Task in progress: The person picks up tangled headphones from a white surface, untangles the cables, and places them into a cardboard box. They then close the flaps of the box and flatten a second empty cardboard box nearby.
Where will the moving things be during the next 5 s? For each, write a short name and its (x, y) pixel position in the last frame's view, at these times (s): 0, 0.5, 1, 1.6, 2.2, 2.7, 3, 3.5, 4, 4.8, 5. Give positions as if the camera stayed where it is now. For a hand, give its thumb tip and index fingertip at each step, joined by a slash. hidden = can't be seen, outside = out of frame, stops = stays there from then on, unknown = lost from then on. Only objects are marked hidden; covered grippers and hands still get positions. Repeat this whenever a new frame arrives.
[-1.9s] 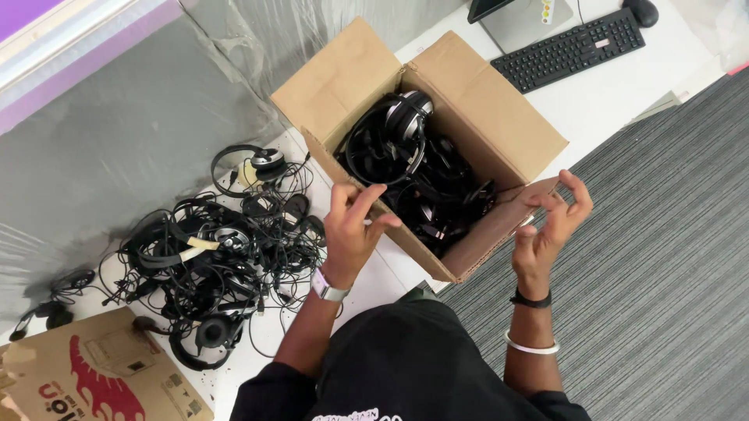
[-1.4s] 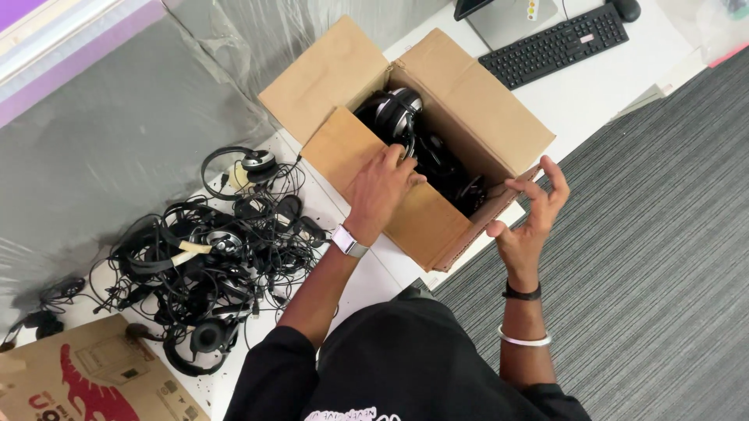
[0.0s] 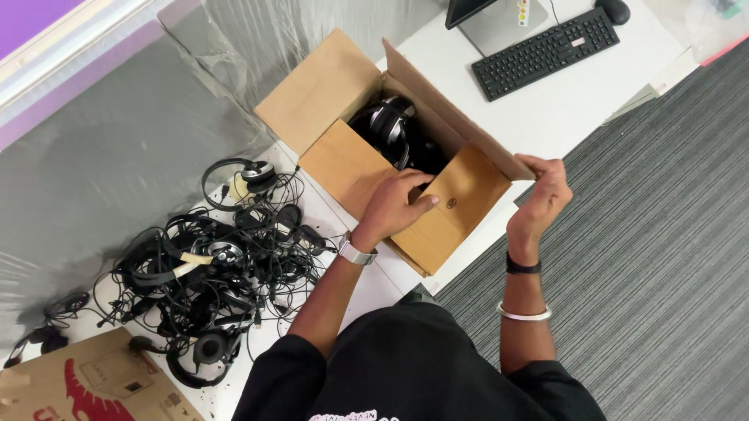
brown cardboard box with flaps: (401, 161) (402, 167) (396, 168) (405, 177) (407, 188) (407, 205) (405, 204) (407, 209) (412, 212) (423, 229) (425, 223)
left hand: (437, 200)/(430, 180) (417, 183)/(405, 187) (310, 135)/(275, 117) (324, 190)/(340, 166) (339, 188)/(305, 152) (373, 170)/(302, 133) (369, 180)/(324, 168) (363, 184)/(348, 191) (409, 204)/(397, 190) (359, 213)/(358, 199) (366, 210)/(375, 185)
right hand: (557, 172)/(531, 156) (435, 201)/(466, 194) (446, 164)/(443, 136) (460, 157)/(459, 124) (430, 133)/(458, 125) (378, 213)/(379, 164) (394, 158)/(389, 133) (405, 174)/(416, 157) (405, 173)/(427, 150) (438, 145)/(438, 138) (442, 150)/(425, 139)

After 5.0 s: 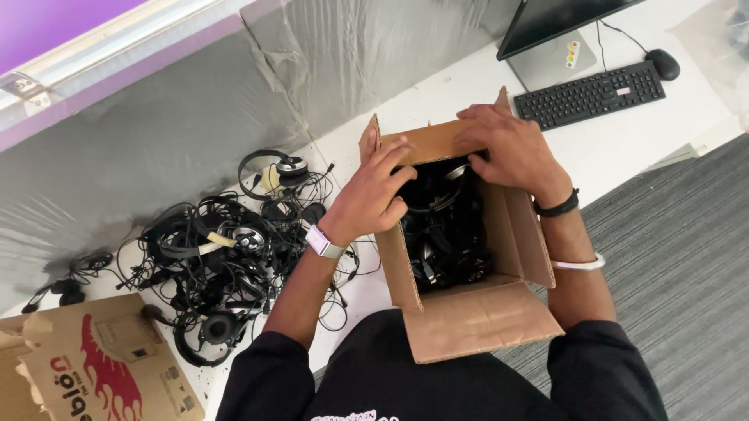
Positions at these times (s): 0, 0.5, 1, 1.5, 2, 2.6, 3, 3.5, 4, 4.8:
brown cardboard box with flaps: (451, 225) (439, 227) (443, 216) (452, 205) (440, 200) (449, 203) (446, 203) (432, 208) (427, 208) (432, 198)
left hand: (397, 204)/(408, 181) (424, 203)/(425, 183) (427, 194)/(438, 174) (378, 201)/(374, 205) (356, 216)/(370, 186) (452, 194)/(447, 157) (406, 148)/(406, 125) (426, 186)/(424, 120) (416, 169)/(425, 112) (441, 208)/(439, 164)
right hand: (476, 158)/(462, 145) (456, 159)/(461, 115) (473, 240)/(453, 184) (553, 374)/(475, 272) (469, 231)/(463, 211) (455, 243)/(468, 216) (423, 244)/(451, 212) (441, 170)/(451, 138) (428, 157)/(440, 120) (440, 229)/(452, 198)

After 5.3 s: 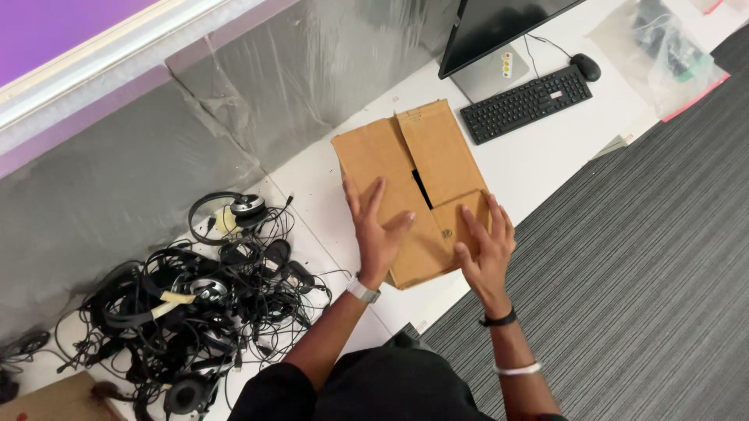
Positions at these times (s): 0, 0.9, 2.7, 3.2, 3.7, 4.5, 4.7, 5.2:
brown cardboard box with flaps: (419, 191) (439, 107) outside outside (447, 94) (442, 78) (436, 78) (445, 82)
torn Zebion cardboard box: (64, 402) hidden outside outside (209, 278) (356, 168) (349, 163) (337, 164)
left hand: (413, 216)/(383, 179) (441, 136)/(402, 108) outside outside (321, 376)/(308, 368) (437, 239)/(436, 238) (431, 226)/(431, 227) (323, 230)/(261, 227)
right hand: (454, 243)/(464, 210) (462, 170)/(481, 123) unknown

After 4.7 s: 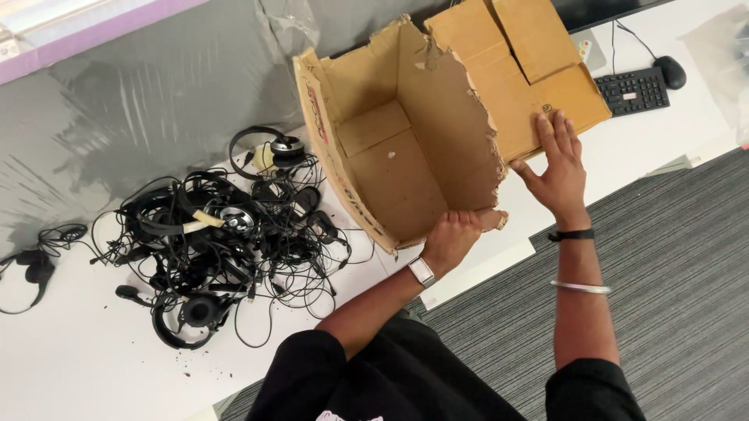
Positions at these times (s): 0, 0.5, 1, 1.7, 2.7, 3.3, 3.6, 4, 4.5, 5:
left hand: (463, 223)/(462, 223) (367, 196)/(306, 177) (384, 170)/(350, 130) (363, 171)/(326, 137) (354, 165)/(324, 139) (321, 171)/(300, 157) (369, 195)/(335, 156) (359, 186)/(336, 163) (291, 185)/(289, 166) (257, 260)/(249, 253)
right hand: (507, 163)/(542, 114) (499, 181)/(545, 121) (503, 182)/(542, 124) (504, 165)/(556, 119) (515, 175)/(545, 164) (515, 196)/(540, 194) (490, 208)/(501, 194) (488, 201)/(508, 195) (531, 231)/(524, 238) (310, 247)/(309, 235)

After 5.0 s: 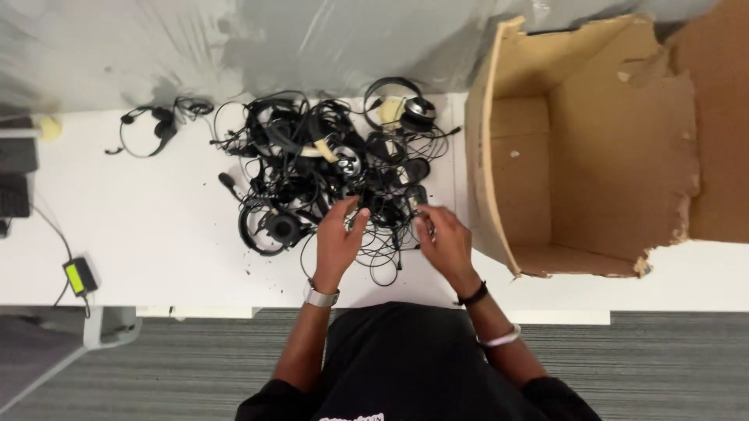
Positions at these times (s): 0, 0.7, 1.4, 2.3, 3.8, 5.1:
brown cardboard box with flaps: (716, 129) (716, 129) (716, 129) (716, 129) (716, 129) (655, 151)
black and silver headphones with tangled cable: (346, 163) (350, 168) (370, 192) (359, 200) (362, 176) (353, 173)
left hand: (365, 210)/(357, 199) (356, 195)/(363, 175) (429, 281)/(429, 274) (337, 209)/(329, 204) (358, 172)/(356, 153) (637, 230)/(678, 195)
right hand: (417, 219)/(419, 208) (409, 216)/(405, 210) (437, 207)/(419, 197) (378, 245)/(376, 240) (407, 242)/(418, 216) (640, 250)/(656, 235)

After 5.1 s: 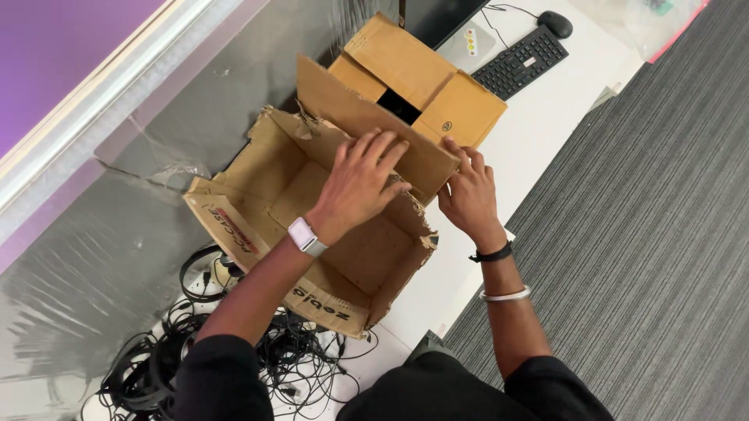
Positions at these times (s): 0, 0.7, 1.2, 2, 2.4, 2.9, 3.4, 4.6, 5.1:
brown cardboard box with flaps: (404, 105) (403, 108) (401, 112) (414, 118) (405, 110) (411, 107) (400, 106) (404, 111) (411, 109)
left hand: (407, 186)/(401, 145) (410, 181)/(417, 144) (414, 173)/(415, 151) (363, 99)/(324, 71) (344, 84)/(326, 63) (347, 89)/(328, 66) (338, 92)/(319, 68) (381, 124)/(367, 88) (379, 126)/(363, 122)
right hand: (441, 183)/(437, 166) (462, 166)/(455, 164) (437, 126)/(454, 121) (391, 85)/(365, 63) (377, 82)/(367, 72) (375, 54)/(381, 56) (349, 76)/(343, 66) (330, 65)/(334, 43) (348, 74)/(339, 66)

